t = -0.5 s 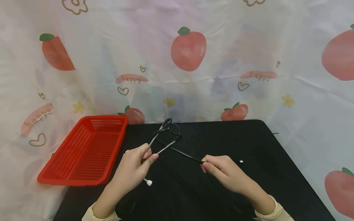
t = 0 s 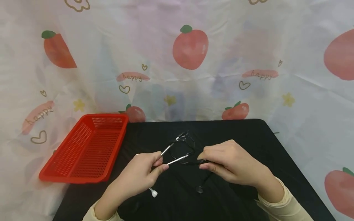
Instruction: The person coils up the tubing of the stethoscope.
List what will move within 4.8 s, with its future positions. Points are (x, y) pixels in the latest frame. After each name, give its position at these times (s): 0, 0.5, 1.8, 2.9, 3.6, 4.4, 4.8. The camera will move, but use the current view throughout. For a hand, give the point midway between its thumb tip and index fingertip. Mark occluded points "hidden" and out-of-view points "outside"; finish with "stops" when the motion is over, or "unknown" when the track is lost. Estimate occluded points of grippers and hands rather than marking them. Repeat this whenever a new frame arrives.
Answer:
black stethoscope: (180, 153) (197, 170) (187, 166) (156, 134) (206, 189) (174, 147) (176, 150)
left hand: (169, 169) (178, 189) (177, 180) (155, 153) (192, 204) (172, 165) (173, 168)
right hand: (206, 167) (192, 144) (203, 174) (212, 171) (202, 145) (199, 161) (201, 164)

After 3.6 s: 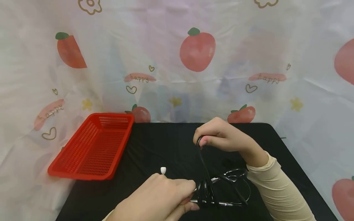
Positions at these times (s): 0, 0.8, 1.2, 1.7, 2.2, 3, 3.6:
black stethoscope: (210, 190) (179, 148) (181, 151) (186, 155) (181, 150) (174, 144) (178, 145)
left hand: (195, 204) (177, 165) (177, 168) (181, 171) (179, 166) (180, 159) (180, 160)
right hand: (207, 146) (204, 163) (205, 165) (211, 169) (209, 164) (207, 141) (195, 150)

